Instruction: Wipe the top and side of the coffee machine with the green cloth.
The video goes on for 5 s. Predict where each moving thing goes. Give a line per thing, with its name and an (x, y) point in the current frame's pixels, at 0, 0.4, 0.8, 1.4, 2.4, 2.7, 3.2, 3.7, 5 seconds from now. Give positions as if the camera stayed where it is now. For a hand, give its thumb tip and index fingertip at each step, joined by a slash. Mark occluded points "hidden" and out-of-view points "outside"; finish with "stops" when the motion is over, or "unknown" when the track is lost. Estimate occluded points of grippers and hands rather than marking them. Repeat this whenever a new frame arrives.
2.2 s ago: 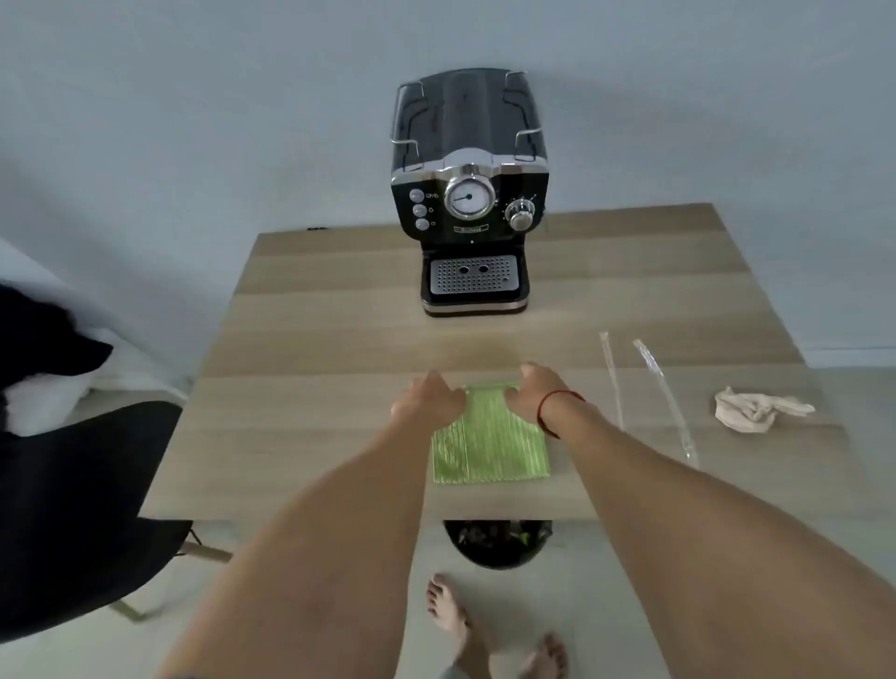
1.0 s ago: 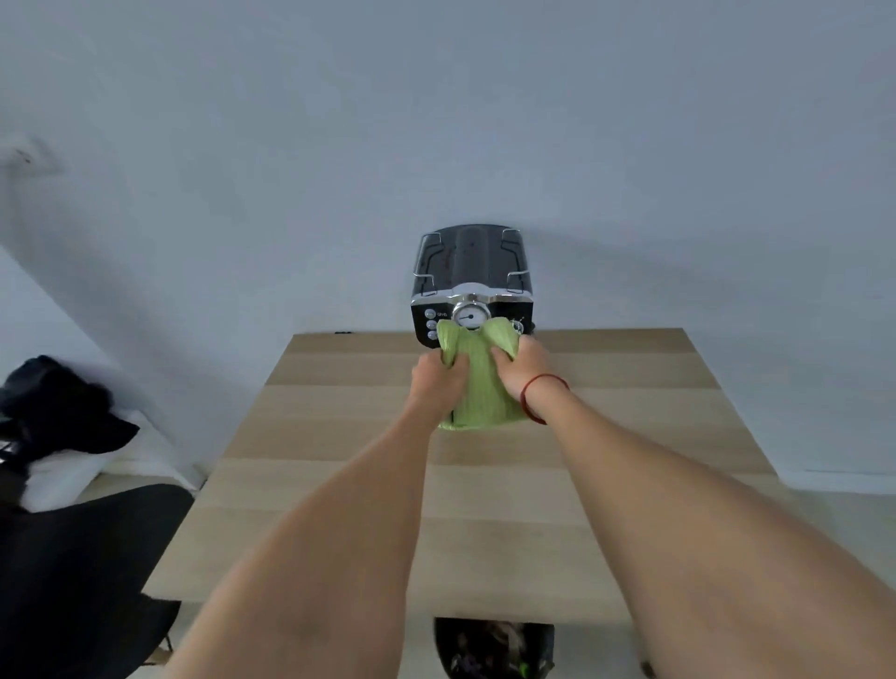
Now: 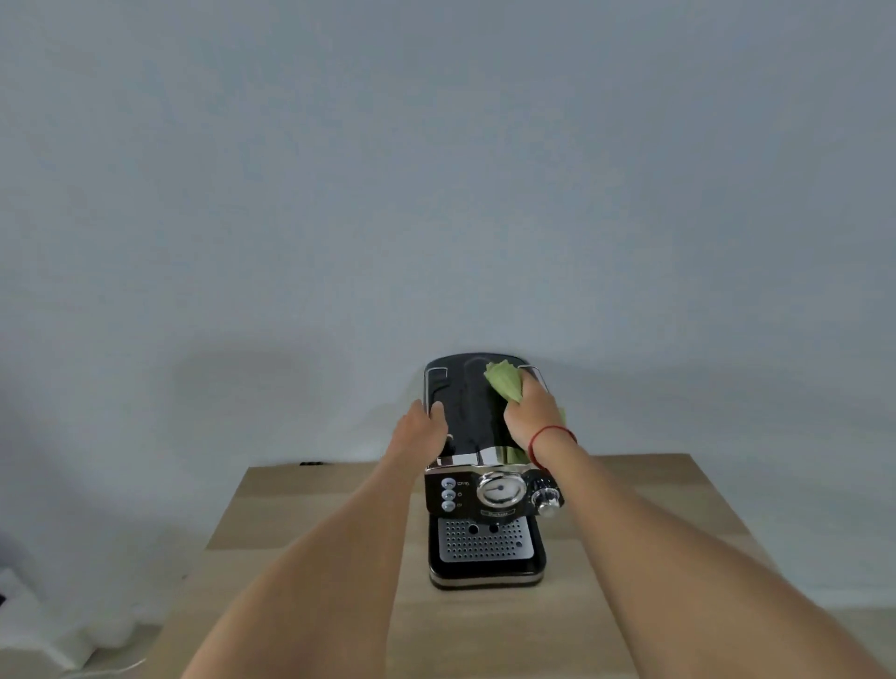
green cloth: (505, 381) (493, 398) (482, 380) (461, 391) (477, 375) (505, 368) (504, 394) (497, 416) (473, 406)
left hand: (438, 402)/(428, 410) (429, 403)/(441, 422) (426, 399)/(414, 399) (425, 394)/(421, 385) (418, 385)/(410, 377) (426, 383)/(417, 379) (419, 399)/(408, 390) (420, 402)/(404, 389) (402, 419)/(397, 398)
right hand: (514, 397)/(501, 375) (477, 419)/(474, 397) (499, 382)/(491, 369) (465, 394)/(455, 396) (489, 383)/(477, 373) (473, 386)/(467, 367) (465, 403)/(471, 387) (453, 438)/(442, 421) (456, 431)/(433, 426)

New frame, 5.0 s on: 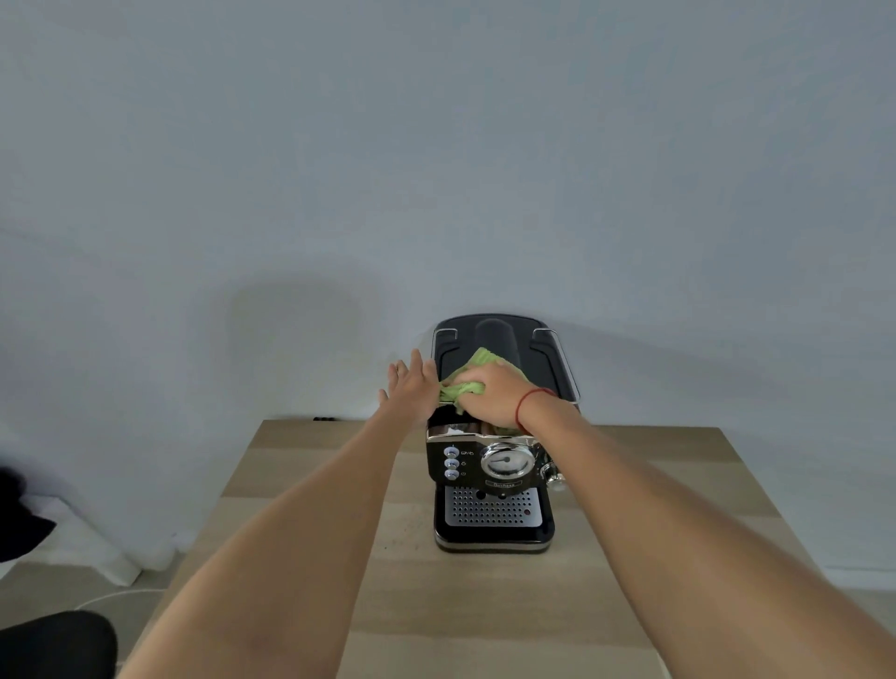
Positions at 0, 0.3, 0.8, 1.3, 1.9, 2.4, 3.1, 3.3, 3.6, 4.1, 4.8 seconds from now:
green cloth: (480, 371) (492, 356) (482, 351) (486, 335) (514, 321) (492, 321) (475, 302) (493, 320) (457, 308) (486, 316) (492, 361)
left hand: (407, 381)/(404, 359) (427, 361)/(413, 341) (427, 363)/(413, 347) (428, 352)/(420, 336) (436, 333)/(430, 328) (432, 319)/(429, 334) (427, 326)/(430, 341) (429, 324)/(430, 343) (424, 327)/(431, 343) (429, 334)/(437, 344) (424, 363)/(430, 372)
right hand: (461, 397)/(438, 391) (504, 369)/(470, 350) (488, 356)/(469, 342) (495, 336)/(490, 325) (515, 326)/(502, 315) (495, 324)/(480, 316) (487, 303)/(468, 298) (480, 322)/(459, 317) (466, 304)/(450, 294) (485, 320)/(475, 312) (490, 371)/(451, 374)

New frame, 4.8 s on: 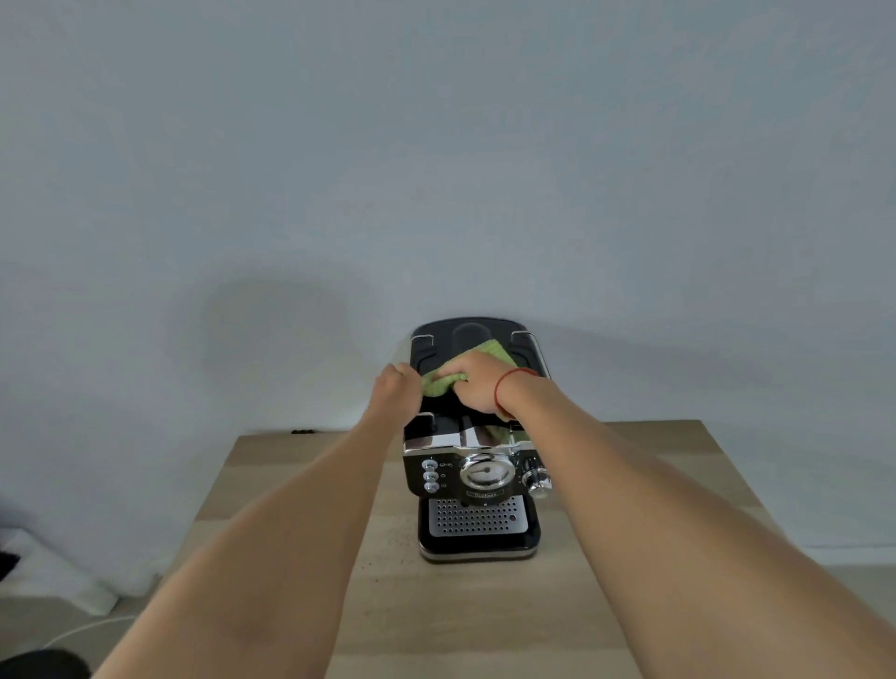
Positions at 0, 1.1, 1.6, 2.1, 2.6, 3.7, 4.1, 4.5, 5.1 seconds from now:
green cloth: (469, 368) (476, 390) (470, 418) (473, 428) (487, 432) (461, 445) (443, 448) (508, 396) (495, 353)
left hand: (399, 373)/(407, 381) (402, 369)/(390, 368) (407, 383)/(392, 380) (408, 380)/(391, 376) (408, 383)/(378, 373) (406, 396)/(395, 406) (407, 391)/(403, 405) (404, 373)/(416, 388) (403, 363)/(401, 355)
right hand: (467, 379)/(427, 384) (481, 405)/(441, 404) (429, 451)/(438, 405) (423, 458)/(435, 407) (454, 444)/(446, 436) (422, 468)/(409, 447) (405, 465)/(412, 477) (478, 391)/(479, 400) (471, 344)/(471, 350)

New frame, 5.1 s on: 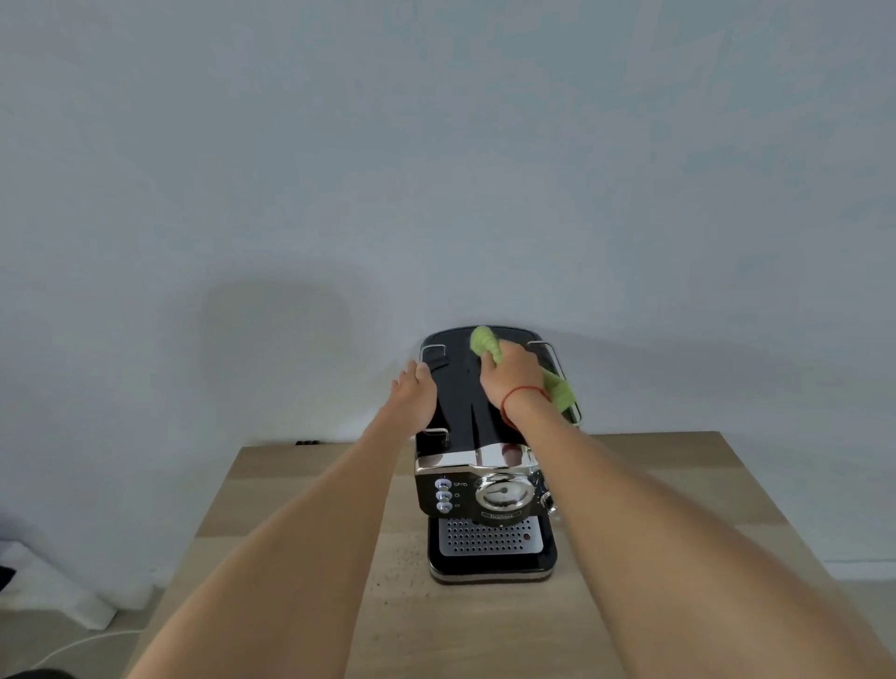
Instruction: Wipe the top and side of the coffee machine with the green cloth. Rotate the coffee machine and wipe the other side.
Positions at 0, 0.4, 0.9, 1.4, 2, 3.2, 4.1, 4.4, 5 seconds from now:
green cloth: (512, 364) (500, 373) (511, 400) (489, 399) (481, 326) outside outside stops
left hand: (416, 374)/(412, 364) (416, 368)/(409, 365) (499, 380)/(466, 418) (458, 378)/(446, 386) (450, 288)/(464, 328) outside/(424, 648) (469, 525)/(420, 481) (469, 436)/(422, 421) (430, 417)/(415, 408)
right hand: (487, 354)/(486, 361) (485, 365)/(492, 385) (541, 406)/(538, 395) (497, 384)/(514, 376) (526, 293)/(530, 282) outside/(536, 670) (552, 547)/(577, 511) (554, 428)/(578, 397) (558, 386)/(559, 383)

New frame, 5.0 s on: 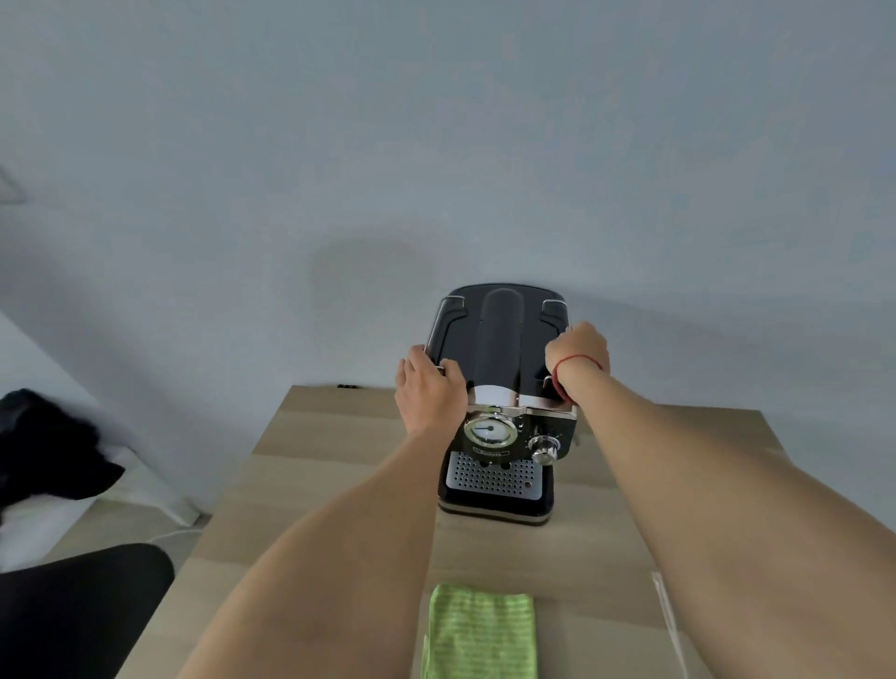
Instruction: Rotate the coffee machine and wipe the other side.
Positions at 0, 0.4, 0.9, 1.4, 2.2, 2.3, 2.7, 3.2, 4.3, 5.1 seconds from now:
green cloth: (480, 643) (480, 643) (480, 643) (480, 643) (480, 643) (480, 643) (480, 643) (480, 643) (480, 643) (528, 510)
black coffee machine: (498, 405) (508, 409) (511, 410) (517, 408) (514, 402) (513, 400) (505, 387) (499, 390) (495, 374) (495, 374)
left hand: (439, 361)/(428, 354) (446, 355)/(442, 347) (455, 353)/(449, 362) (450, 343)/(450, 364) (433, 342)/(418, 350) (431, 334)/(420, 342) (420, 308)/(411, 315) (417, 314)/(416, 346) (467, 599)/(425, 609) (501, 503)/(498, 513)
right hand: (568, 343)/(571, 341) (588, 351)/(575, 363) (587, 356)/(597, 351) (592, 354)/(586, 357) (586, 322)/(614, 330) (586, 321)/(612, 330) (567, 325)/(602, 338) (562, 336)/(601, 353) (516, 586)/(539, 590) (528, 536)/(535, 537)

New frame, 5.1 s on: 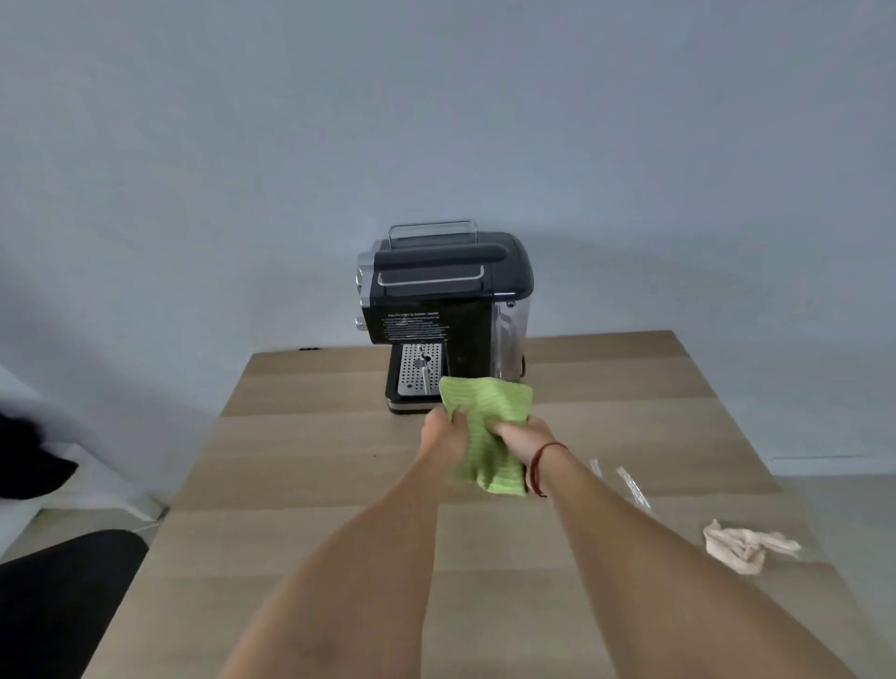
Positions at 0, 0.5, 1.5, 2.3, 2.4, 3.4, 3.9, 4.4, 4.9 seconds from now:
green cloth: (486, 428) (574, 307) (501, 355) (504, 350) (508, 335) (508, 328) (510, 326) (507, 356) (513, 297)
left hand: (459, 407)/(458, 420) (491, 232)/(484, 234) (493, 238)/(468, 232) (490, 237)/(488, 233) (492, 237)/(488, 236) (515, 243)/(487, 235) stops
right hand: (483, 425)/(490, 428) (590, 297)/(583, 294) (527, 292)/(501, 316) (527, 285)/(501, 311) (525, 264)/(498, 293) (506, 264)/(492, 293) (535, 275)/(511, 283) (525, 292)/(500, 317) (525, 244)/(503, 266)

